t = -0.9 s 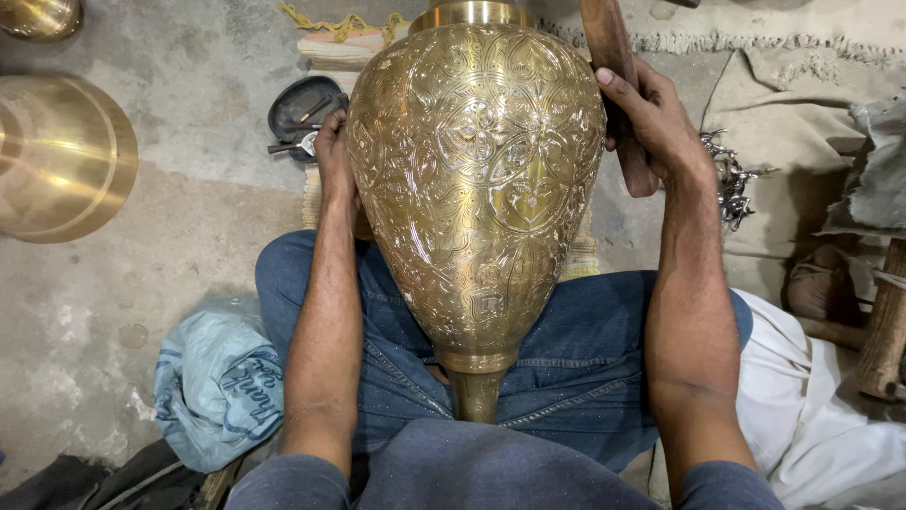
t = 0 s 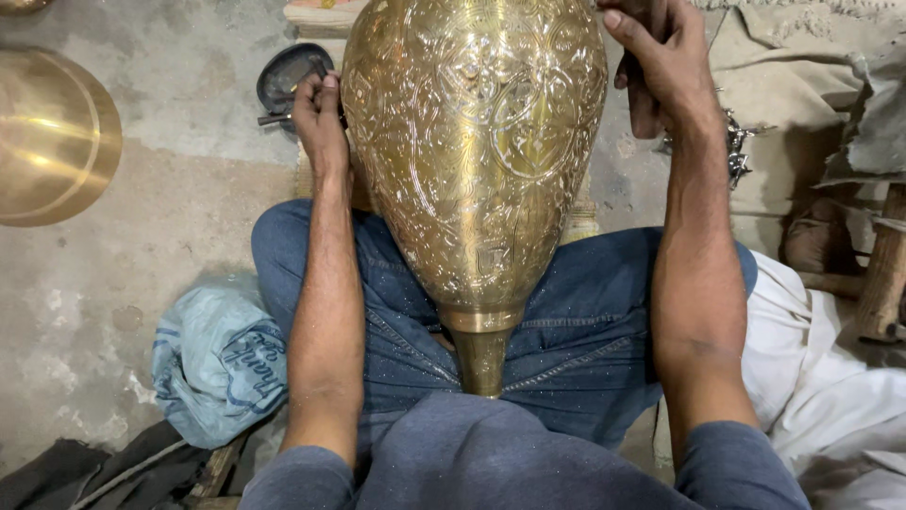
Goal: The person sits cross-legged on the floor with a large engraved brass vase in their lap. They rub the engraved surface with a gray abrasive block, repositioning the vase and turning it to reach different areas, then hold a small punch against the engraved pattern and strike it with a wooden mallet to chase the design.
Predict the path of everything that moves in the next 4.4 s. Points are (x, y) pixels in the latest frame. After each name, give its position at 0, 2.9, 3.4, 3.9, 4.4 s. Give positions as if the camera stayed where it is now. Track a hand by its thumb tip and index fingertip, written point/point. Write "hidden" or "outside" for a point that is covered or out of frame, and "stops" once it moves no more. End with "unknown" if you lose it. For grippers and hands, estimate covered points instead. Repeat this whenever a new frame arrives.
large engraved brass vase: (476, 142) (468, 139) (476, 120) (471, 138) (475, 143)
wooden stick mallet: (640, 57) hidden (638, 64) (628, 72) (629, 107)
small metal punch: (321, 74) hidden (310, 56) hidden hidden
left hand: (328, 71)/(339, 74) (429, 53)/(415, 13) (310, 60)/(319, 59) (343, 79)/(351, 69) (369, 100)/(389, 98)
right hand: (612, 21)/(624, 11) (683, 8)/(697, 23) (608, 42)/(622, 22) (606, 48)/(603, 39) (610, 81)/(610, 69)

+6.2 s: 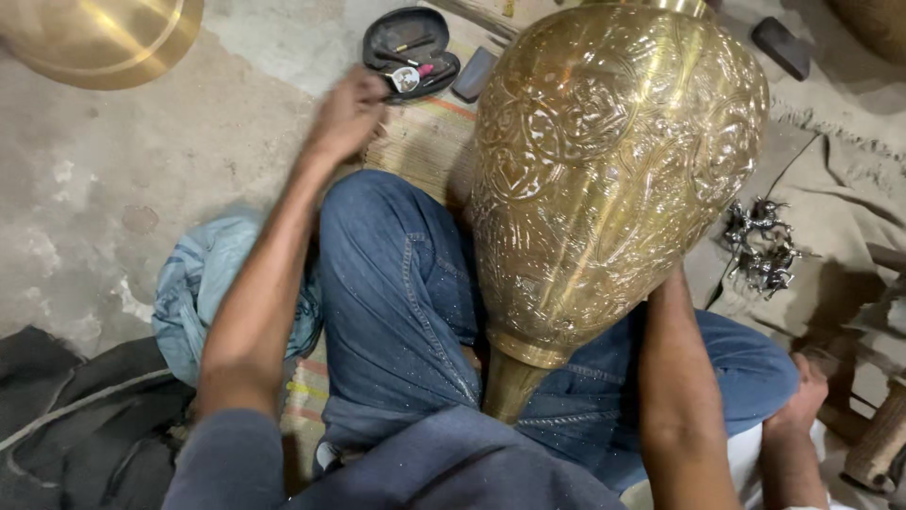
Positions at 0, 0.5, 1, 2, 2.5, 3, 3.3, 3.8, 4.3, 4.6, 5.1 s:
flat gray abrasive block: (474, 74) (483, 74) (501, 76) (664, 222) (633, 208) (645, 210) (641, 208) (642, 211) (649, 214) (648, 215) (670, 206)
left hand: (386, 101)/(383, 90) (507, 58)/(486, 48) (526, 101)/(462, 68) (608, 253)/(625, 220) (611, 260)/(588, 217) (614, 263)/(587, 219) (610, 262)/(584, 219) (615, 263)/(588, 220) (617, 262)/(591, 217) (613, 262)/(599, 216) (602, 244)/(615, 217)
right hand: (663, 170)/(647, 165) (676, 172)/(668, 163) (773, 168)/(832, 146) (577, 252)/(693, 184) (591, 278)/(641, 198) (655, 247)/(669, 188) (650, 246)/(668, 179) (749, 191)/(786, 118) (648, 237)/(706, 143) (602, 266)/(680, 168) (598, 250)/(690, 151)

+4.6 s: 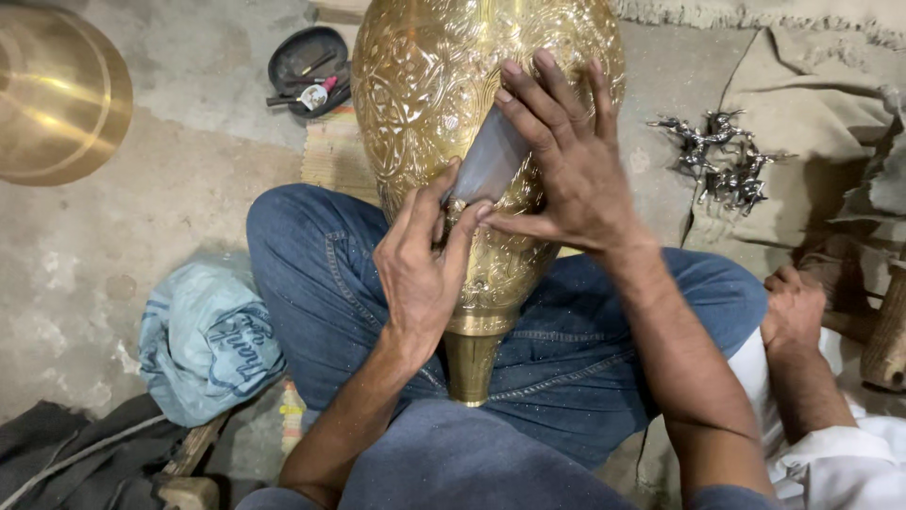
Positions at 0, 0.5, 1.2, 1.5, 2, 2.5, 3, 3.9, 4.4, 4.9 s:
flat gray abrasive block: (493, 153) (503, 138) stops
left hand: (482, 208)/(450, 167) (457, 193)/(454, 162) (454, 213)/(473, 169) (455, 207)/(472, 165) (469, 196)/(474, 163) (470, 185)/(483, 145) (469, 189)/(484, 147) (472, 178)/(488, 134) stops
right hand: (486, 217)/(514, 98) (476, 203)/(515, 78) (465, 203)/(512, 72) stops

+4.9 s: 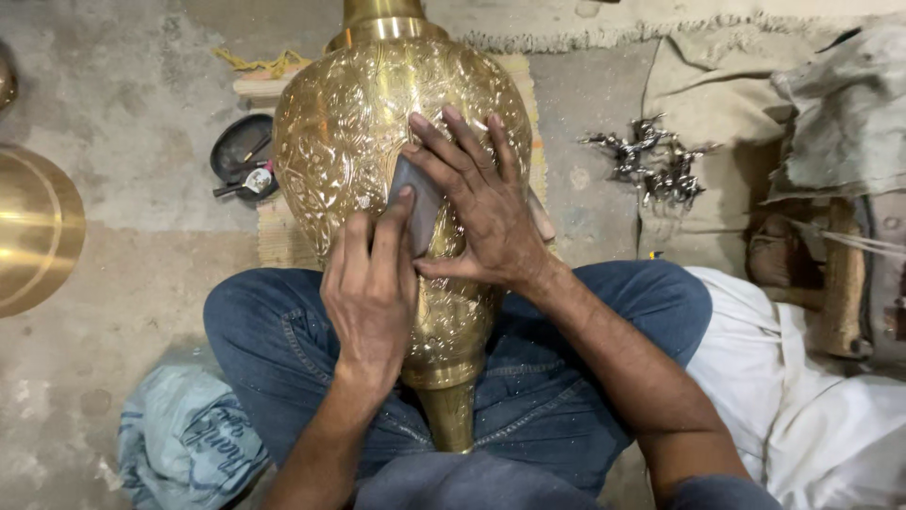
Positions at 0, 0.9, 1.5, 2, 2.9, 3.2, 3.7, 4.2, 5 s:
left hand: (398, 245)/(396, 209) (402, 250)/(399, 212) (404, 251)/(402, 214) (399, 247)/(397, 209) (404, 251)/(400, 216) (403, 232)/(399, 198) (402, 244)/(397, 209) (397, 237)/(394, 209) (379, 245)/(379, 228)
right hand: (399, 273)/(412, 147) (401, 273)/(415, 149) (403, 269)/(422, 146) (401, 272)/(421, 150) (403, 266)/(424, 148) (402, 262)/(430, 144) (404, 262)/(433, 149) (402, 262)/(427, 147) (392, 267)/(418, 144)

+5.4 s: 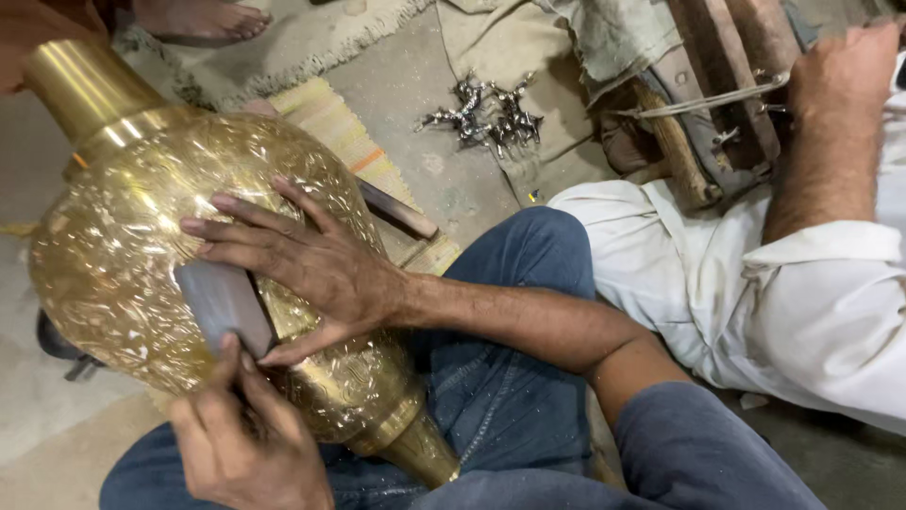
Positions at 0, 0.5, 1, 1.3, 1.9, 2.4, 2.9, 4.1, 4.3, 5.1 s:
flat gray abrasive block: (225, 306) (224, 305) (232, 301) (250, 292) (247, 290) (248, 289) (246, 295) (245, 284) (244, 294) (249, 292)
left hand: (230, 357)/(218, 345) (234, 343)/(222, 333) (243, 331)/(226, 320) (262, 347)/(230, 317) (252, 338)/(215, 313) (246, 331)/(219, 307) (251, 338)/(226, 315) (250, 324)/(220, 305) (247, 332)/(213, 307) (257, 329)/(225, 308)
right hand: (258, 378)/(199, 250) (253, 374)/(190, 246) (265, 363)/(208, 240) (290, 355)/(248, 244) (279, 349)/(234, 234) (273, 354)/(225, 232) (277, 360)/(226, 235) stops

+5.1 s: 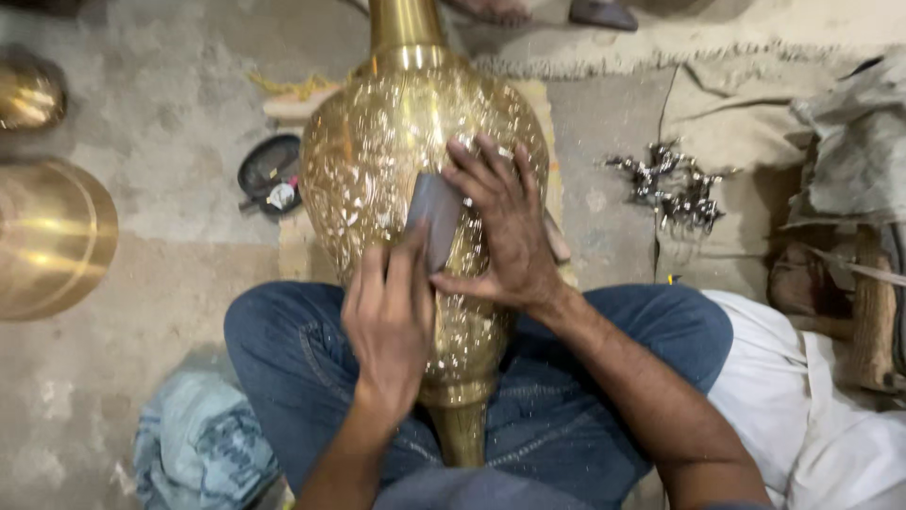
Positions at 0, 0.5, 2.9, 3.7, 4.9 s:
left hand: (417, 251)/(413, 221) (415, 247)/(411, 215) (428, 235)/(421, 210) stops
right hand: (421, 281)/(453, 169) (421, 280)/(452, 168) (609, 386)/(614, 419) (608, 368)/(624, 405) (700, 451)/outside

